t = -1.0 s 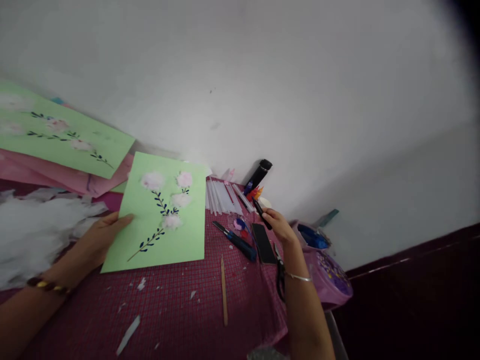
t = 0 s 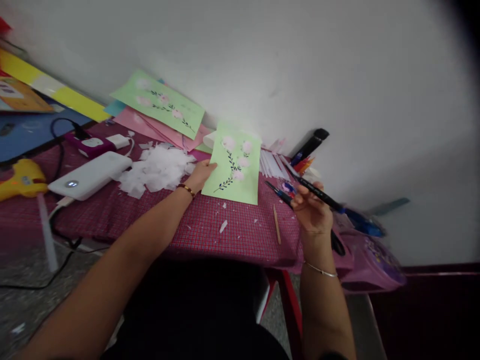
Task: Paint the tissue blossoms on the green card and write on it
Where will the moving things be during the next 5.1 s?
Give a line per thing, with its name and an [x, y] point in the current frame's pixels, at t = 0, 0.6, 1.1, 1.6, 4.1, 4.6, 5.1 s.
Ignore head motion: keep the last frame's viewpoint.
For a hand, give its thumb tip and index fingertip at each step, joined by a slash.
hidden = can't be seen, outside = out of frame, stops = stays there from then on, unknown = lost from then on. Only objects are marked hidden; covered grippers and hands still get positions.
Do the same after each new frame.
green card with pink tissue blossoms: [234, 165] [240, 162] [241, 166] [237, 155] [238, 182] stops
black marker with blue tip: [319, 194] [287, 227] [296, 199] [293, 172] [233, 182] [230, 184] [230, 180]
left hand: [218, 165]/[219, 165] [222, 162]/[220, 163] [224, 164]/[222, 165] [220, 161]/[217, 162] [236, 191]/[233, 196] [236, 192]/[232, 197] [236, 189]/[235, 193]
right hand: [308, 194]/[307, 186] [290, 231]/[283, 225] [294, 202]/[295, 194] [296, 168]/[289, 166] unknown

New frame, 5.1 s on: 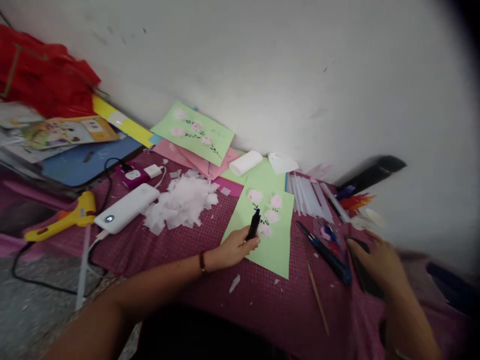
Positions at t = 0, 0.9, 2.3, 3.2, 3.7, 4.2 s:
black marker with blue tip: [253, 226] [313, 225] [223, 214] [307, 228] [304, 228] [300, 229]
small white tissue square: [226, 191] [226, 191] [226, 191] [226, 191] [213, 171] [115, 140]
left hand: [259, 240]/[257, 242] [277, 237]/[275, 230] [241, 228]/[236, 225] [223, 188]/[225, 188] [209, 171]/[210, 171] [107, 140]/[108, 141]
right hand: [342, 238]/[350, 230] [309, 227]/[296, 223] [402, 266]/[390, 255] [297, 228]/[292, 226] [293, 229]/[287, 227] [290, 229]/[286, 227]

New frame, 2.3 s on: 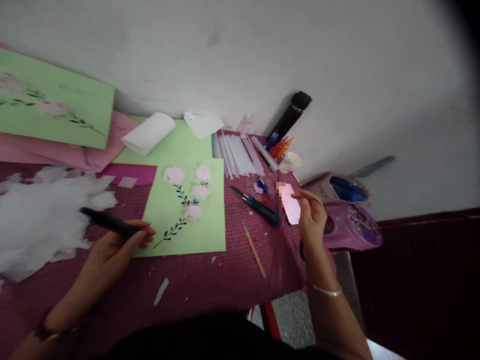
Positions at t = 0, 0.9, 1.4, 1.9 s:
black marker with blue tip: [114, 223] [227, 199] stops
small white tissue square: [127, 182] [130, 184] [71, 164] hidden
left hand: [150, 229]/[150, 225] [120, 182]/[127, 180] [60, 167]/[67, 165] unknown
right hand: [310, 200]/[302, 193] [216, 203]/[214, 202] [215, 204]/[213, 202] [213, 205]/[213, 203]

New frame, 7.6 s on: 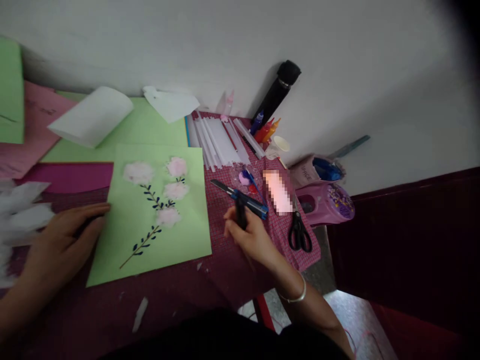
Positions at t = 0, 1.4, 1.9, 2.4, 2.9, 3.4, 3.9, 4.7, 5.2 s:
green card with pink tissue blossoms: [155, 208] [155, 208] [165, 208] [160, 208] [157, 201] [147, 196] [146, 195] [146, 193] [157, 194]
black marker with blue tip: [241, 212] [210, 189] [216, 185] [214, 185] [219, 188] [229, 191] [237, 202] [225, 200] [219, 199]
right hand: [231, 220]/[228, 218] [212, 203]/[217, 178] [216, 195]/[222, 172] [216, 196]/[220, 174] [219, 195]/[221, 174] [228, 196]/[227, 181] [227, 209]/[233, 196] unknown

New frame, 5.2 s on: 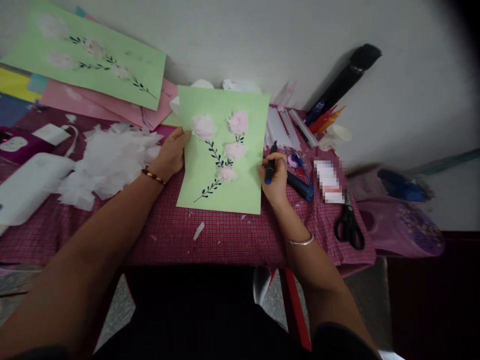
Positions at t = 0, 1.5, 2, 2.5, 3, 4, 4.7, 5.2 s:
green card with pink tissue blossoms: [223, 152] [239, 146] [236, 159] [232, 145] [221, 151] stops
black marker with blue tip: [271, 164] [284, 164] [277, 164] [284, 163] [285, 166] [284, 160] [275, 175] [278, 180]
left hand: [192, 136]/[193, 134] [202, 142]/[212, 144] [196, 170]/[189, 173] [196, 167]/[191, 171] [218, 187]/[220, 188] [249, 205]/[246, 201] [249, 219]/[254, 205] [250, 216]/[258, 200]
right hand: [261, 168]/[267, 162] [272, 164]/[281, 156] [267, 166]/[273, 161] [270, 164]/[280, 156] [278, 162]/[277, 158] [276, 160]/[281, 158] [267, 174]/[260, 172] [261, 179]/[262, 179]

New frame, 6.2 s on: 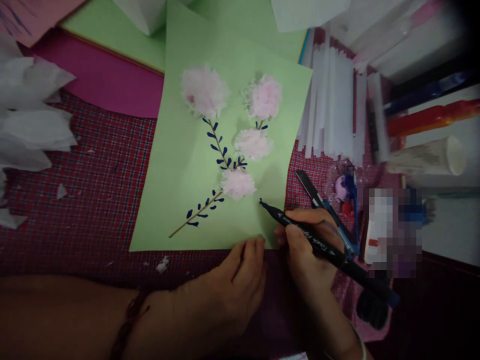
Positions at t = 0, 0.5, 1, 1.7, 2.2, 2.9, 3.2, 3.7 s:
black marker with blue tip: [329, 253] [331, 253] [333, 256] [336, 251] [333, 254] [339, 254] stops
left hand: [252, 298]/[267, 263] [254, 298]/[267, 263] [258, 307]/[268, 261] [256, 307]/[267, 262] [253, 303]/[268, 263] [251, 298]/[267, 262] stops

